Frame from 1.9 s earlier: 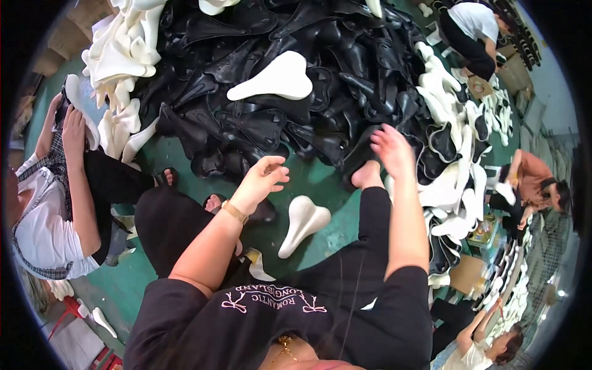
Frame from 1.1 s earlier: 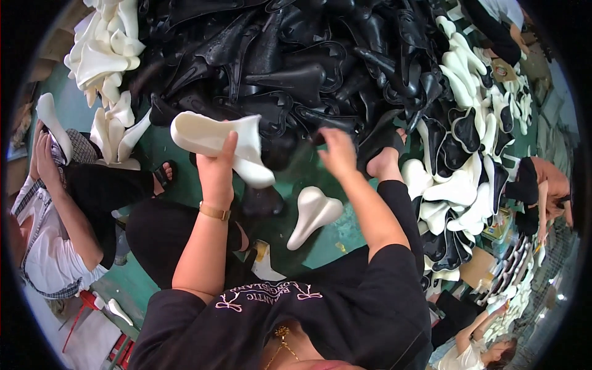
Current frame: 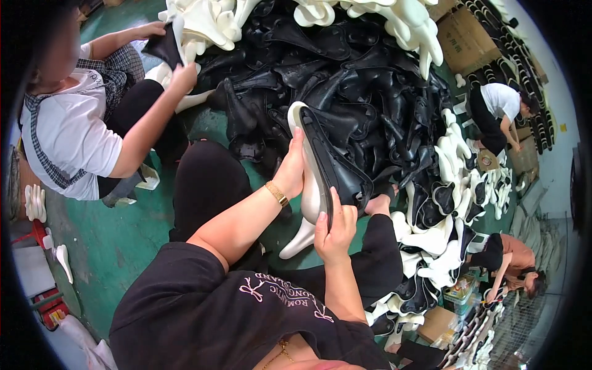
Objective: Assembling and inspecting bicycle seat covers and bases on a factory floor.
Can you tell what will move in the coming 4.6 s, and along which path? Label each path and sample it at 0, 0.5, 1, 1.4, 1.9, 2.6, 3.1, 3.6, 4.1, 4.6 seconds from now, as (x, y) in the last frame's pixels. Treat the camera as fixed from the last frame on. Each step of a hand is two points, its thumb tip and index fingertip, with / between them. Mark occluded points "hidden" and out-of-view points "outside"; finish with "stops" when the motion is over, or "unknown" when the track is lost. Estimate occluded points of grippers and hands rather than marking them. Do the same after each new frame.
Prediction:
white foam saddle pad: (309, 180) (311, 188) (328, 189) (328, 189) hidden hidden hidden hidden hidden hidden
black plastic saddle base: (335, 168) (336, 169) (333, 174) (329, 180) hidden hidden hidden hidden hidden hidden
white foam saddle pad: (302, 239) (302, 239) (302, 239) (302, 239) (302, 239) (338, 167) (278, 160) (297, 159) (316, 176) (312, 182)
black plastic saddle base: hidden hidden hidden hidden hidden hidden (339, 163) (358, 169) (343, 169) (338, 167)
left hand: (296, 128)/(321, 133) (308, 133)/(327, 142) (322, 159)/(321, 146) (324, 161)/(323, 146) (312, 150)/(315, 148) (300, 150)/(298, 154) (297, 137)/(285, 127) (294, 122)/(297, 124) (301, 129)/(319, 132) (302, 133)/(318, 139)
right hand: (323, 213)/(334, 190) (312, 211)/(325, 188) (297, 217)/(316, 190) (333, 209)/(333, 197) (450, 228)/(445, 221) (353, 175)/(360, 168) (322, 174)/(333, 161) (365, 187)/(363, 176) (331, 212)/(340, 188) (317, 206)/(327, 184)

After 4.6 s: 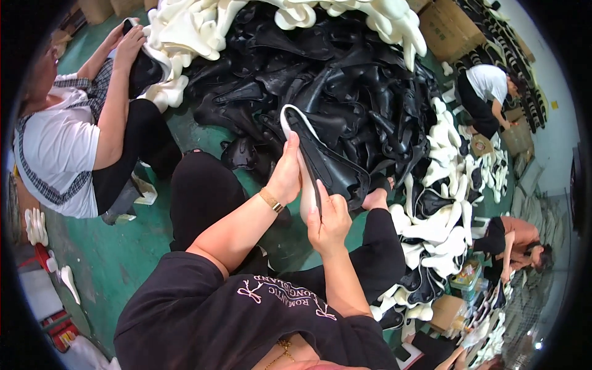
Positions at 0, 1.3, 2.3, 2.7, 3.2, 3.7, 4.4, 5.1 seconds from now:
white foam saddle pad: (306, 182) (341, 192) hidden hidden hidden hidden hidden hidden
black plastic saddle base: (330, 166) (319, 178) hidden hidden hidden hidden hidden hidden
bunch of white foam saddle pads: hidden hidden outside outside (344, 2) (331, 25) (312, 123) (322, 123)
left hand: (292, 135)/(308, 140) (294, 135)/(301, 127) (337, 126)/(335, 117) (320, 33)/(313, 8) (339, 12)/(321, 8) (301, 39)/(299, 40) (277, 125)/(272, 109) (312, 141)/(314, 138)
right hand: (313, 206)/(321, 182) (329, 199)/(325, 189) (394, 157)/(390, 153) (400, 69)/(402, 69) (386, 43)/(389, 46) (353, 70)/(356, 68) (325, 194)/(332, 190) (331, 192)/(324, 182)

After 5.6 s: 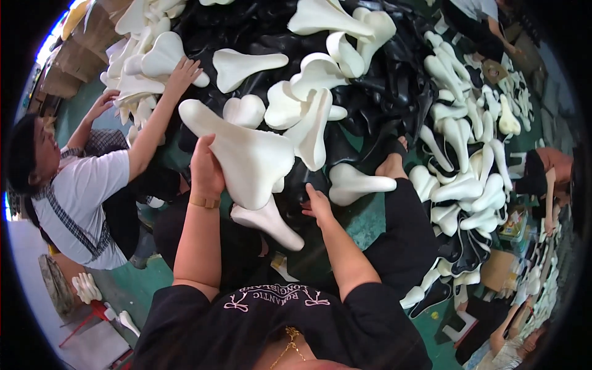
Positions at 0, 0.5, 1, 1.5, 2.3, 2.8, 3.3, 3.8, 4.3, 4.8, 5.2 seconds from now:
white foam saddle pad: (245, 157) (273, 160) (281, 183) (266, 182) (285, 183) hidden hidden hidden hidden hidden hidden
black plastic saddle base: (303, 187) (401, 173) (294, 164) (292, 161) (299, 172) hidden hidden hidden hidden hidden hidden
white foam saddle pad: (266, 222) (266, 222) (266, 222) (266, 222) (266, 222) (263, 215) (271, 222) (318, 168) (295, 192) (284, 208) (281, 196)
black plastic saddle base: hidden hidden hidden hidden hidden (308, 176) (306, 188) (363, 180) (311, 185) (303, 175) (301, 184)
left hand: (211, 135)/(230, 128) (226, 129)/(252, 123) (240, 140)/(273, 127) (244, 139)/(283, 135) (274, 159)/(272, 143) (281, 249)/(287, 240) (294, 236)/(294, 232) (282, 139)/(297, 142) (257, 150)/(280, 140) (257, 148)/(288, 147) (287, 164)/(282, 155)
right hand: (307, 186)/(304, 195) (400, 200)/(402, 175) (297, 222)/(295, 189) (277, 215)/(274, 186) (312, 201)/(312, 182) (504, 184)/(497, 176) (328, 183)/(323, 188) (366, 177)/(367, 174) (328, 231)/(330, 202) (304, 226)/(303, 199) (286, 233)/(286, 207)

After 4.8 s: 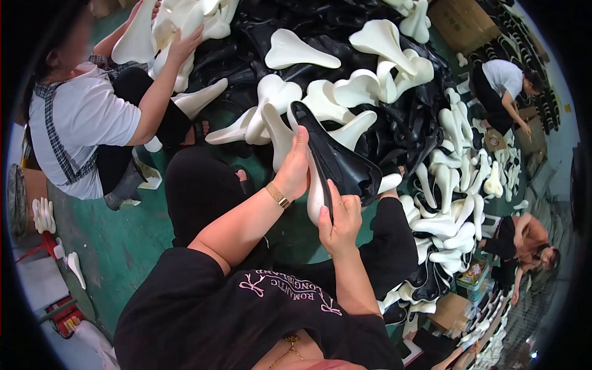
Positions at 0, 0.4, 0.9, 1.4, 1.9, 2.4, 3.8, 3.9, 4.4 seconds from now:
white foam saddle pad: (315, 185) (314, 174) (310, 169) (349, 202) hidden hidden hidden hidden hidden
black plastic saddle base: (342, 162) (336, 169) (328, 165) (363, 194) hidden hidden hidden hidden hidden
white foam saddle pad: (352, 131) (352, 131) (352, 131) (352, 131) (352, 131) (350, 140) (354, 146) (353, 148) (327, 177)
black plastic saddle base: hidden hidden hidden hidden hidden hidden (408, 183) (413, 182) (380, 151)
left hand: (299, 127)/(323, 136) (323, 149)/(319, 141) (316, 142)/(315, 128) (314, 150)/(314, 157) (318, 159)/(317, 154) (325, 165)/(326, 150) (338, 142)/(343, 131) (332, 134)/(338, 126) (304, 132)/(319, 138)
right hand: (324, 207)/(332, 183) (304, 210)/(315, 185) (355, 191)/(355, 179) (373, 215)/(368, 208) (377, 116)/(385, 118) (352, 151)/(350, 140) (414, 194)/(413, 183) (419, 194)/(416, 181) (372, 202)/(376, 184)

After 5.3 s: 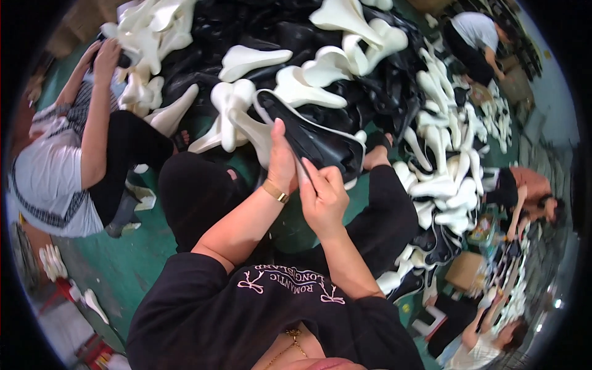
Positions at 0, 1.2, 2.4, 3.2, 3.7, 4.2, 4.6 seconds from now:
white foam saddle pad: (298, 153) (308, 146) (311, 182) (446, 55) hidden hidden hidden
black plastic saddle base: (319, 143) (324, 142) (327, 169) hidden hidden hidden hidden
white foam saddle pad: (253, 132) (253, 132) (253, 132) (253, 132) (263, 145) (269, 138) (289, 142)
black plastic saddle base: hidden hidden hidden hidden hidden (333, 135) (340, 152)
left hand: (279, 121)/(304, 120) (315, 142)/(317, 150) (295, 105)/(296, 99) (302, 142)/(298, 130) (250, 142)/(235, 149) (256, 136)/(246, 137) (272, 113)/(270, 118)
right hand: (306, 178)/(306, 161) (301, 184)/(308, 164) (334, 199)/(330, 186) (452, 143)/(445, 140) (347, 163)/(350, 163) (343, 129)/(341, 131) (351, 159)/(347, 153)

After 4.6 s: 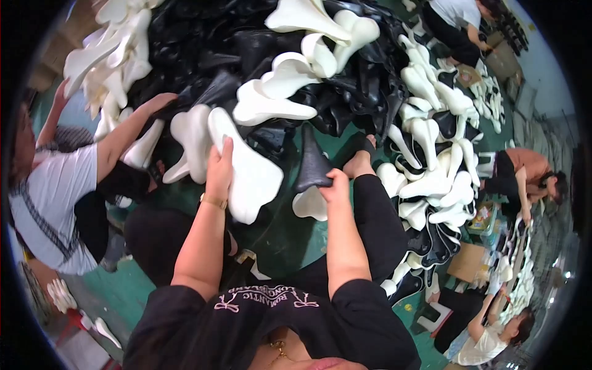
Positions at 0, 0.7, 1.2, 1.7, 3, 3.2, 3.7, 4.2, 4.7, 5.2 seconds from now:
white foam saddle pad: (247, 171) (257, 182) (249, 191) (250, 189) hidden hidden hidden hidden hidden hidden
black plastic saddle base: (313, 165) (267, 167) (275, 167) (275, 170) hidden hidden hidden hidden hidden hidden
white foam saddle pad: (193, 136) (193, 136) (193, 136) (193, 136) (196, 137) (189, 134) (213, 151) (276, 192) (258, 204) (258, 213)
black plastic saddle base: hidden hidden hidden hidden (314, 98) (311, 109) (348, 133) (354, 165) (271, 202) (272, 196)
left hand: (227, 141)/(229, 143) (219, 136)/(245, 129) (224, 137)/(257, 130) (254, 158)/(254, 140) (214, 170)/(186, 167) (206, 160)/(182, 152) (159, 123)/(167, 115) (231, 158)/(263, 157) (236, 153)/(270, 158) (241, 154)/(275, 159)
right hand: (325, 171)/(321, 164) (271, 223)/(270, 192) (270, 222)/(266, 191) (249, 237)/(253, 200) (313, 101)/(319, 92) (292, 119)/(299, 119) (369, 146)/(372, 140) (350, 187)/(343, 177) (310, 201)/(310, 189) (309, 195)/(309, 185)

